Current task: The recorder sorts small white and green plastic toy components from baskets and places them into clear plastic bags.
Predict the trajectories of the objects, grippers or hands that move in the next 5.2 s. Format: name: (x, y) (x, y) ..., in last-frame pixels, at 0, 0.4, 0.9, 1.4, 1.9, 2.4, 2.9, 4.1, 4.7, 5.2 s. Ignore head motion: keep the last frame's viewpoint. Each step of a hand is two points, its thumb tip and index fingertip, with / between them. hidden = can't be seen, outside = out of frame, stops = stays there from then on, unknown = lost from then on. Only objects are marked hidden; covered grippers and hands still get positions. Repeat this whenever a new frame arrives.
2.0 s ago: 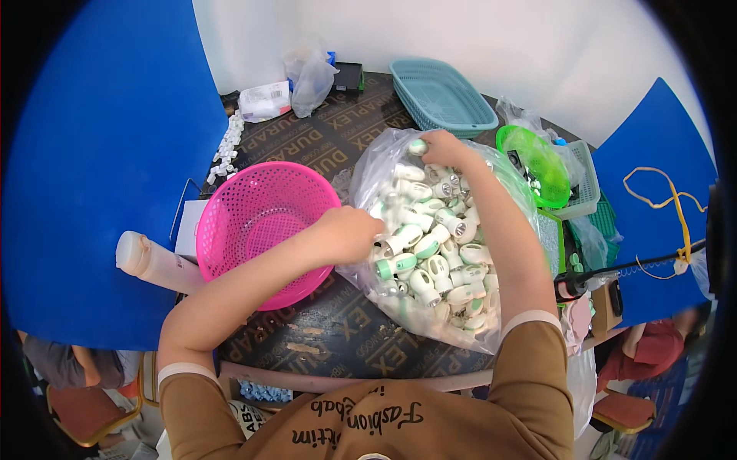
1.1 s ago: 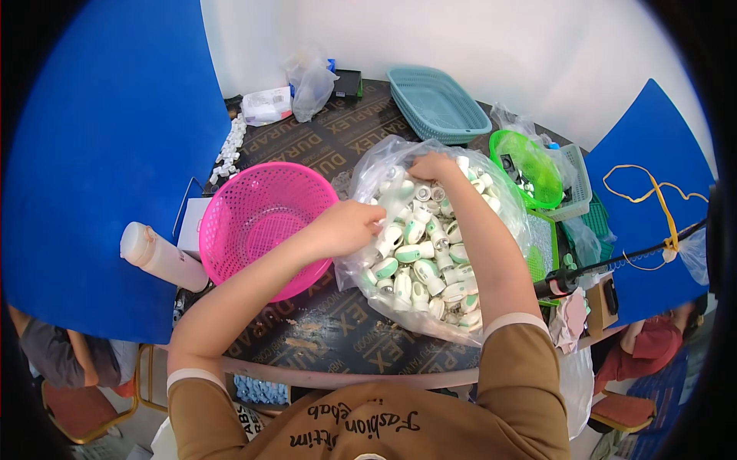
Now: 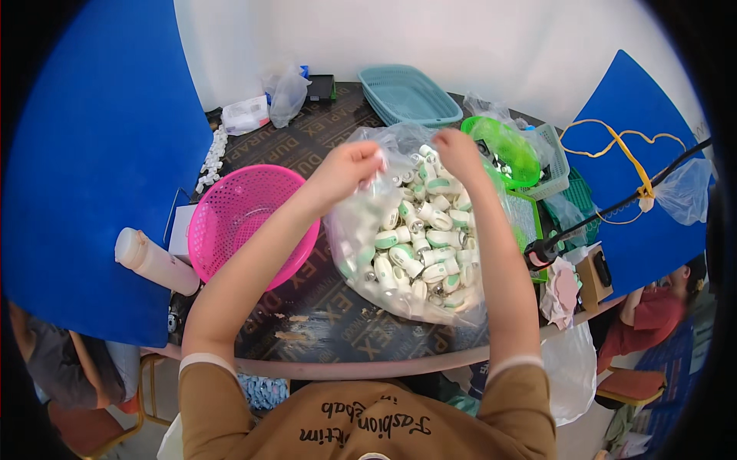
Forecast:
large clear bag of white and green toy parts: (417, 232) (409, 230) (417, 234) (411, 226) (418, 231) (423, 233) (427, 210) (425, 181) (402, 221) (428, 234)
left hand: (381, 160)/(383, 172) (357, 204)/(349, 210) (355, 126)/(364, 133) (360, 121)/(370, 131) (352, 116)/(364, 126) (358, 102)/(370, 112) (361, 52)/(372, 62) outside outside unknown
right hand: (432, 145)/(435, 142) (424, 168)/(425, 164) (432, 204)/(428, 197) (437, 175)/(436, 170) (462, 171)/(455, 149) (495, 171)/(491, 165) (522, 132)/(519, 117) (564, 202)/(567, 182) (534, 212)/(527, 205) unknown

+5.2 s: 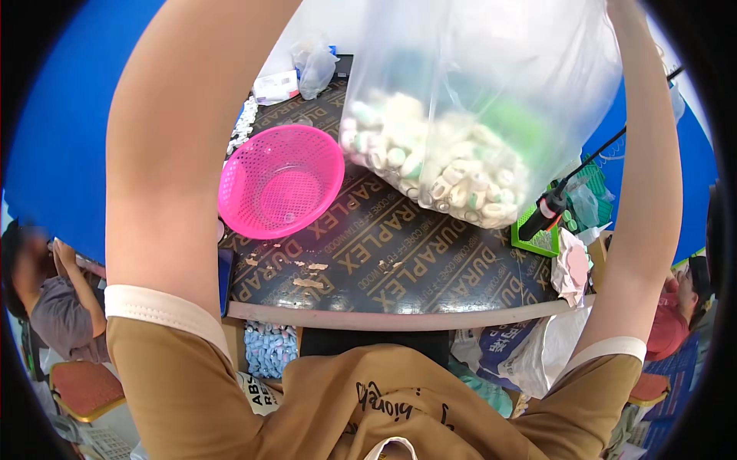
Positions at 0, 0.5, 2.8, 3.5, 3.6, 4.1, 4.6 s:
large clear bag of white and green toy parts: (437, 154) (456, 163) (414, 274) (409, 205) (421, 197) (417, 199) (432, 158)
round pink mesh basket: (280, 182) (280, 182) (285, 151) (291, 136) stops

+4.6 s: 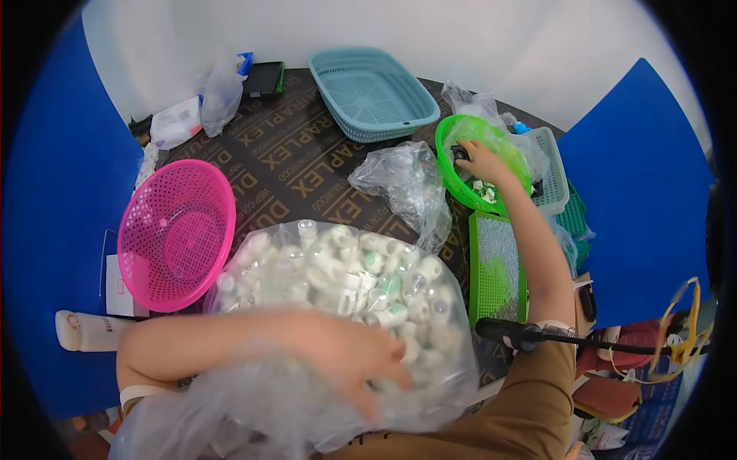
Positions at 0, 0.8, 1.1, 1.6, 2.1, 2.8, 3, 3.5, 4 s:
large clear bag of white and green toy parts: (340, 328) (340, 328) (340, 328) (340, 328) (340, 328) (355, 380) (368, 313) (339, 372) (339, 372)
small crumpled clear plastic bag: (405, 184) (409, 200) (451, 161) (526, 154) (602, 262) (508, 325) (468, 344) (360, 379) (362, 444)
left hand: (370, 415)/(398, 379) (408, 178)/(413, 165) (449, 143)/(453, 133) (464, 151)/(441, 149) (421, 173)/(413, 154) (324, 411)/(284, 373) (314, 312)/(257, 272) (341, 429)/(331, 400) outside
right hand: (459, 163)/(460, 143) (447, 224)/(447, 175) (442, 173)/(454, 130) (530, 142)/(521, 137) (617, 268)/(615, 255) (395, 410)/(418, 383) (393, 342)/(422, 312) (398, 412)/(391, 395) outside

